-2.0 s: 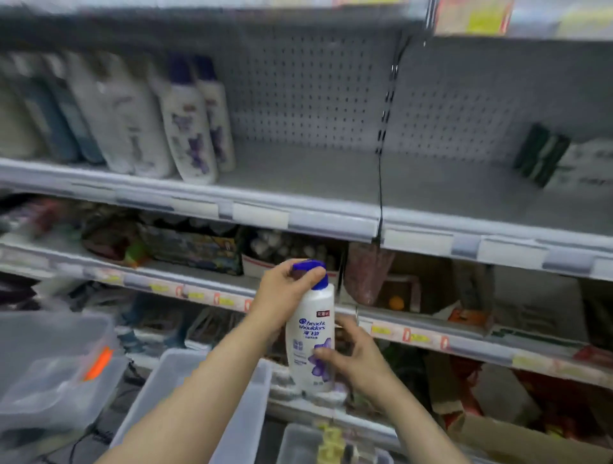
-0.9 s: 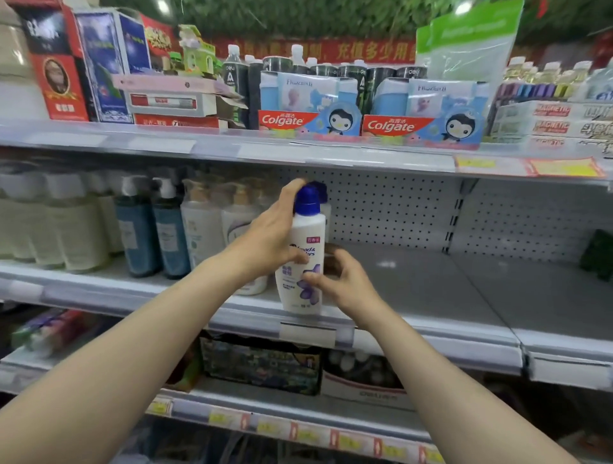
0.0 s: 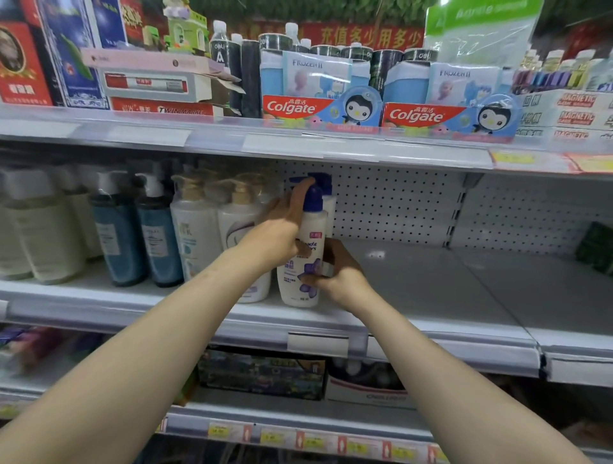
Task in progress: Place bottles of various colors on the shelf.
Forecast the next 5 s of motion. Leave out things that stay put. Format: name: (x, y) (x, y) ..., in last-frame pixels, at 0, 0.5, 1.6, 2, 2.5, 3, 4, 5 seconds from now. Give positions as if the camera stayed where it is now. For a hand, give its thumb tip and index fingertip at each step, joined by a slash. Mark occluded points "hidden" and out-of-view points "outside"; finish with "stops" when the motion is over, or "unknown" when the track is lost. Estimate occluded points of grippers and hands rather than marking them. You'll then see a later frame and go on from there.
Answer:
left hand: (306, 249)/(309, 180) (323, 271)/(308, 218) outside outside outside outside outside outside
right hand: (303, 280)/(316, 251) (340, 287)/(361, 245) outside outside outside outside outside outside

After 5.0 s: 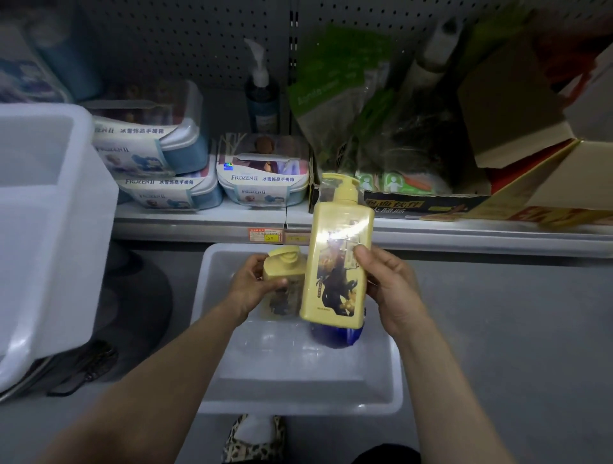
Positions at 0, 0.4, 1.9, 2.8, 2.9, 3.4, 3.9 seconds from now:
yellow pump shampoo bottle: (337, 258) (388, 270) hidden hidden hidden hidden hidden
yellow pump shampoo bottle: (284, 282) (239, 290) hidden hidden hidden hidden hidden
left hand: (286, 285)/(275, 264) (251, 261)/(243, 240) unknown
right hand: (354, 250)/(345, 249) (419, 248)/(387, 256) unknown

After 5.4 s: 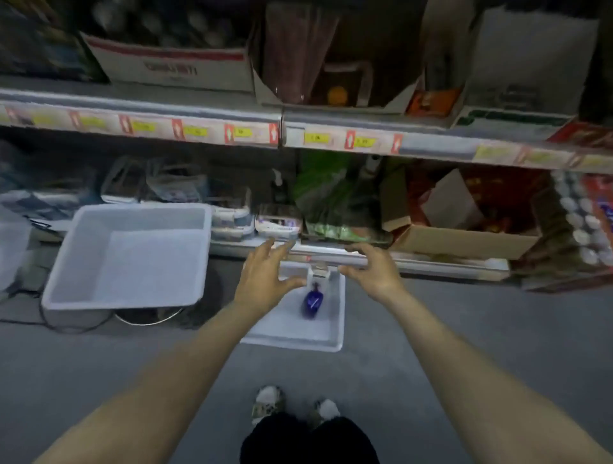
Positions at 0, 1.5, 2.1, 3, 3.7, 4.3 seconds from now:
large dark blue pump bottle: (312, 301) (312, 308) (314, 308) (309, 300) (326, 231) outside
left hand: (303, 280)/(290, 242) (313, 316)/(319, 291) (314, 312)/(314, 294) (311, 287)/(307, 279) (354, 220)/(328, 186) unknown
right hand: (336, 268)/(346, 252) (308, 310)/(319, 287) (316, 314)/(322, 297) (311, 303)/(318, 291) (318, 239)/(345, 222) unknown

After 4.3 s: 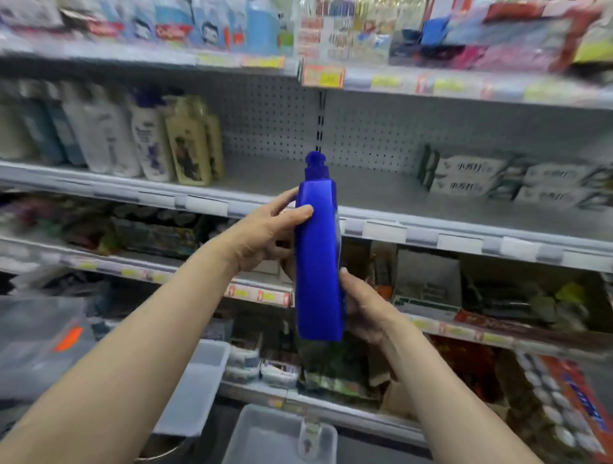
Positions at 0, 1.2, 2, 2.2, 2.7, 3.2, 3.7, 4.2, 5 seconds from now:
large dark blue pump bottle: (318, 254) (240, 146) (232, 143) (225, 138) (213, 132) stops
white bottle with red fruit print: (309, 439) (309, 439) (309, 439) (309, 439) (309, 439) (309, 439) (309, 439) (310, 431) (310, 420)
left hand: (315, 214)/(315, 197) (237, 130)/(223, 128) (219, 137)/(216, 120) (229, 140)/(212, 105) (292, 232)/(287, 198) (316, 331)/(315, 298) (307, 404)/(301, 383) (308, 429)/(304, 413) (308, 407)/(307, 403)
right hand: (331, 269)/(318, 278) (231, 161)/(255, 162) (226, 170)/(246, 160) (241, 170)/(268, 154) (316, 240)/(328, 209) (351, 335)/(357, 302) (335, 417)/(343, 410) (315, 437)/(325, 425) (315, 413)/(316, 406)

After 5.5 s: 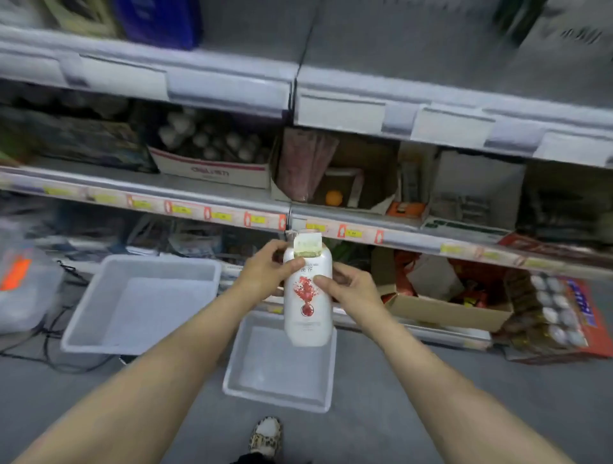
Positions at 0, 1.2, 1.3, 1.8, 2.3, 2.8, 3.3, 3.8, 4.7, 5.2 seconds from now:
white bottle with red fruit print: (307, 292) outside outside outside outside outside outside hidden hidden hidden
left hand: (303, 262)/(295, 248) outside outside outside outside outside outside outside outside outside
right hand: (314, 282)/(316, 266) outside outside outside outside outside outside outside outside outside

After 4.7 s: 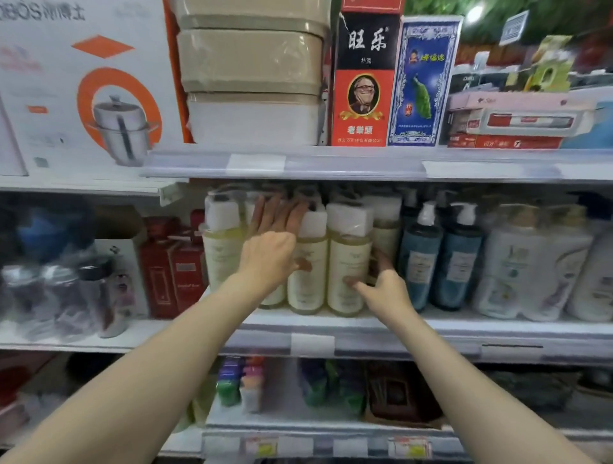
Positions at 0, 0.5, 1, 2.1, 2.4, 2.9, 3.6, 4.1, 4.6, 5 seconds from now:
left hand: (312, 264)/(301, 196) (312, 259)/(305, 197) (280, 255)/(263, 196) (357, 227)/(341, 185) (375, 198)/(360, 185) (374, 218)/(358, 195) (439, 270)/(416, 215) (438, 258)/(417, 192) (446, 254)/(433, 196) (427, 262)/(445, 206)
right hand: (344, 280)/(361, 276) (340, 275)/(367, 252) (343, 274)/(365, 247) (371, 248)/(380, 237) (379, 258)/(358, 270) (374, 261)/(375, 244) (459, 275)/(470, 267) (463, 286)/(465, 277) (463, 288)/(461, 288) (464, 291)/(472, 268)

